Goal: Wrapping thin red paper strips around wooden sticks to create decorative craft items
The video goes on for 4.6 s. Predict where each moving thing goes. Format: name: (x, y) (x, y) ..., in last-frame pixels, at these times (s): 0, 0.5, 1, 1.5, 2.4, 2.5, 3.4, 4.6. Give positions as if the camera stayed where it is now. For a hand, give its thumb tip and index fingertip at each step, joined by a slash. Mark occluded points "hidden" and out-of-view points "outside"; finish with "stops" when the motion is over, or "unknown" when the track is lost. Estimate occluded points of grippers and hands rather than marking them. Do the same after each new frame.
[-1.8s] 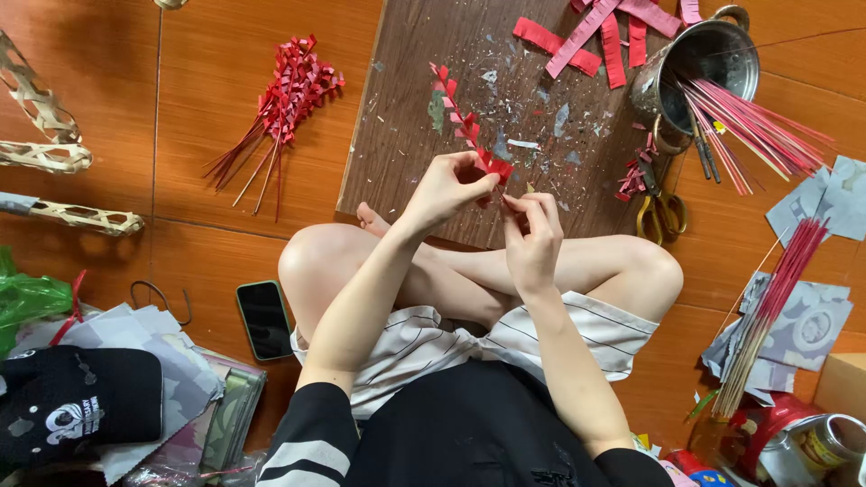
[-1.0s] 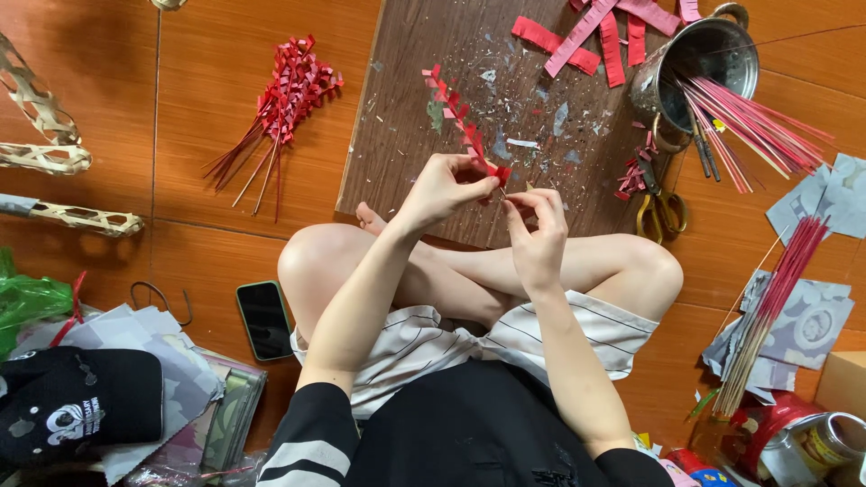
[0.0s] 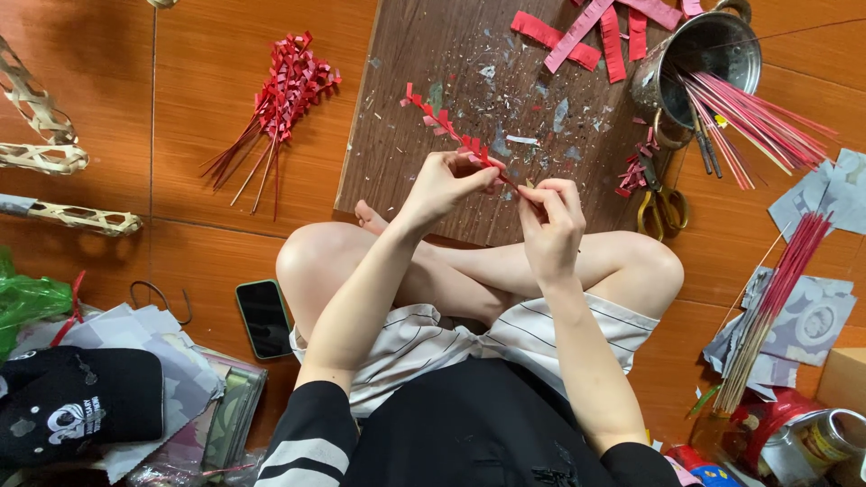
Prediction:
stick wrapped in red fringed paper: (463, 141) (451, 132) (452, 128) (454, 132) (422, 114) (418, 116) (419, 124) (422, 126)
thin red glue applicator stick: hidden hidden hidden hidden (718, 178) (671, 195) (551, 185) (549, 186)
left hand: (503, 172)/(503, 168) (493, 160)/(488, 176) (493, 164)/(488, 167) (493, 163)/(487, 166) (466, 132)/(469, 134) (462, 127)/(464, 137) (460, 139)/(466, 143) (466, 141)/(471, 142)
right hand: (525, 189)/(524, 187) (688, 124)/(683, 117) (704, 144)/(708, 144) (735, 146)/(738, 148) (737, 219)/(724, 217) (706, 238)/(695, 237) (636, 237)/(625, 233) (628, 230)/(617, 226)

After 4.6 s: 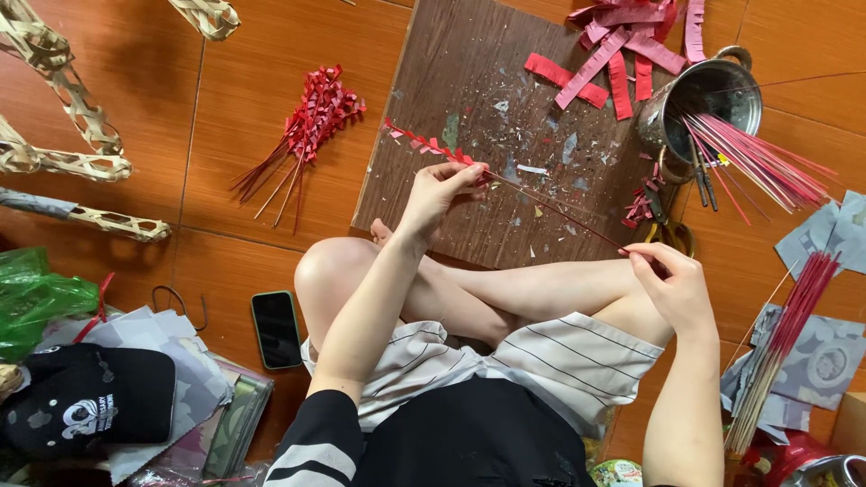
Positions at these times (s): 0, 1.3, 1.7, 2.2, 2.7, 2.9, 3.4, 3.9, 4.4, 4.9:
stick wrapped in red fringed paper: (441, 152) (458, 152) (464, 147) (463, 146) (486, 145) (483, 151) (476, 143) (490, 152) (508, 156) (496, 150)
thin red glue applicator stick: (558, 212) (712, 157) hidden hidden hidden hidden hidden hidden hidden hidden
left hand: (481, 167)/(486, 169) (498, 177)/(493, 179) (497, 175)/(495, 177) (500, 179)/(495, 167) (506, 183)/(503, 183) (505, 187)/(503, 186) (493, 181)/(492, 181) (500, 184)/(500, 181) (509, 197)/(507, 190) (499, 188)/(498, 183)
right hand: (634, 258)/(623, 254) (730, 168)/(747, 154) (529, 218)/(522, 213) (524, 216)/(521, 209) (513, 226)/(516, 222) (518, 226)/(519, 225) (505, 238)/(501, 233) (491, 246)/(484, 242) (486, 254)/(491, 250) (486, 239)/(504, 248)

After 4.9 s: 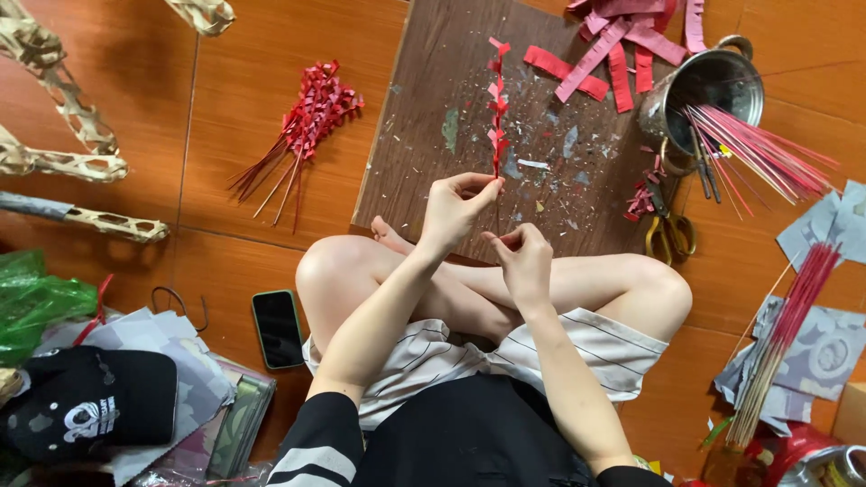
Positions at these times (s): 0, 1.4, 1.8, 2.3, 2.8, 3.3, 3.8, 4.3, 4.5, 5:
stick wrapped in red fringed paper: (498, 146) (299, 138) hidden hidden hidden hidden hidden hidden hidden hidden
pinkish-red fringed paper strip: (591, 60) (591, 60) (591, 60) (591, 60) (591, 60) (601, 47) (609, 49) (591, 186) (538, 233) (478, 215)
left hand: (501, 184)/(500, 179) (299, 168)/(275, 147) (451, 189)/(433, 203) (462, 214)/(446, 219) (465, 211)/(461, 212) (473, 208)/(467, 209) (468, 220)/(461, 212) (511, 210)/(520, 182) (515, 244)/(532, 206) (480, 194)/(482, 188)
right hand: (488, 236)/(506, 245) (495, 254)/(498, 238) (637, 239)/(631, 233) (593, 190)/(587, 189) (550, 114)/(571, 88) (580, 90)/(576, 90) (588, 80)/(589, 85) (553, 195)/(548, 205) (521, 223)/(521, 231) (696, 174)/(731, 159)

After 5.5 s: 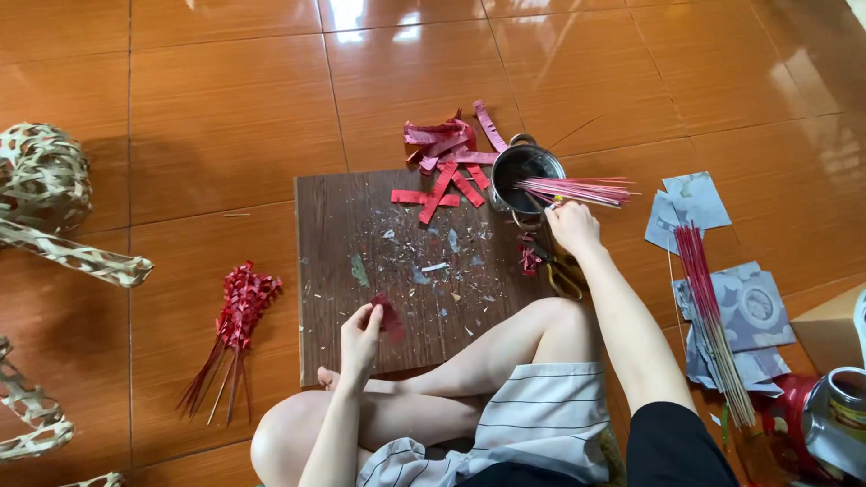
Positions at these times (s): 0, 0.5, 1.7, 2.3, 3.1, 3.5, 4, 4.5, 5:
pinkish-red fringed paper strip: (387, 318) (389, 313) (391, 303) (393, 307) (387, 309) (389, 324) (350, 298) (332, 296) (329, 287)
thin red wooden stick: hidden hidden (569, 182) (560, 178) (543, 216) hidden hidden hidden (379, 314)
left hand: (379, 307)/(384, 304) (378, 303)/(384, 301) (385, 300)/(394, 300) (386, 302)/(389, 297) (380, 308)/(379, 303) (387, 300)/(393, 300) (346, 289)/(348, 282) (333, 288)/(335, 285) (316, 285)/(323, 277)
right hand: (547, 211)/(553, 222) (582, 200)/(581, 198) (603, 181)/(597, 187) (591, 180)/(583, 183) (581, 244)/(575, 244) (474, 325)/(467, 322) unknown

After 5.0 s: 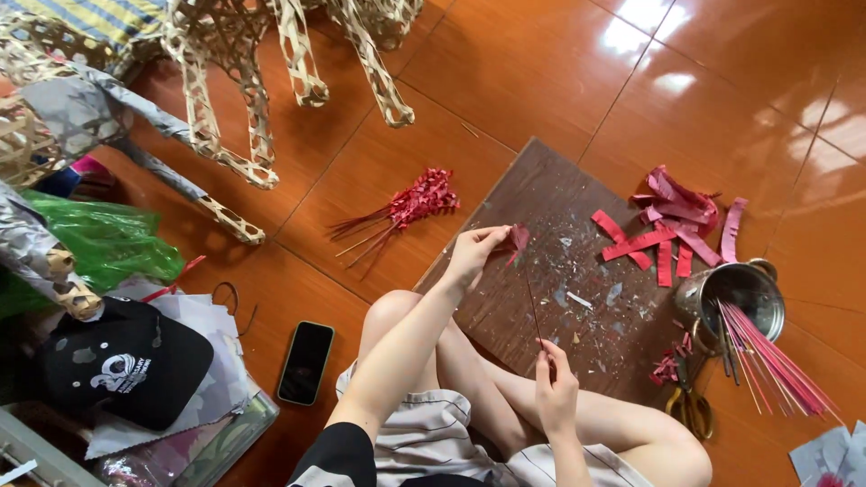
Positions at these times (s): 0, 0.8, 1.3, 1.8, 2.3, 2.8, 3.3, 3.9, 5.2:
pinkish-red fringed paper strip: (517, 242) (523, 245) (527, 247) (528, 250) (526, 253) (529, 273) (527, 286) (528, 285) (546, 287)
thin red wooden stick: (529, 295) (527, 295) (531, 299) (528, 301) (531, 301) (535, 347) (526, 339) (525, 337) (525, 326)
left hand: (505, 232)/(513, 230) (508, 236)/(522, 233) (516, 243)/(523, 236) (513, 243)/(521, 237) (514, 246)/(519, 242) (515, 257)/(523, 259) (510, 252)/(517, 252) (514, 250)/(519, 248) (506, 244)/(511, 242)
right hand: (543, 358)/(540, 344) (537, 363)/(533, 350) (541, 364)/(534, 351) (543, 364)/(541, 350) (546, 363)/(540, 348) (556, 324)/(569, 300) (542, 317)/(543, 305) (527, 320)/(528, 316) (575, 322)/(578, 334)

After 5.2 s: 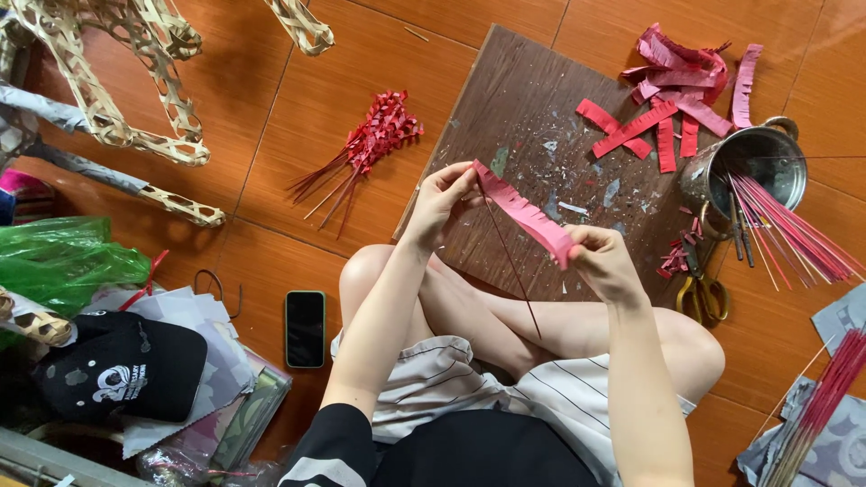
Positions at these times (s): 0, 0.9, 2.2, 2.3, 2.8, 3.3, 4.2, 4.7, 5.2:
pinkish-red fringed paper strip: (525, 214) (534, 199) (526, 239) (527, 245) (529, 242) (508, 208) (489, 174) (499, 188) (494, 188)
thin red wooden stick: (510, 260) (535, 271) (496, 296) (490, 294) (489, 292) (501, 263) (511, 226) (514, 237) (508, 235)
red fringed paper strip: hidden hidden (577, 202) (580, 202) (604, 180) (615, 233) (599, 246) stops
left hand: (473, 174)/(480, 168) (493, 190)/(504, 190) (513, 218)/(521, 212) (515, 223)/(525, 215) (520, 222)/(535, 202) (507, 196)/(510, 190) (481, 174)/(482, 168) (484, 174)/(487, 167) (479, 177)/(481, 172)
right hand: (561, 248)/(567, 259) (538, 225)/(548, 228) (620, 185)/(618, 174) (623, 183)/(619, 173) (665, 170)/(659, 153) (663, 245)/(685, 230) (536, 276)/(542, 273) (530, 280)/(536, 278) (531, 279)/(527, 275)

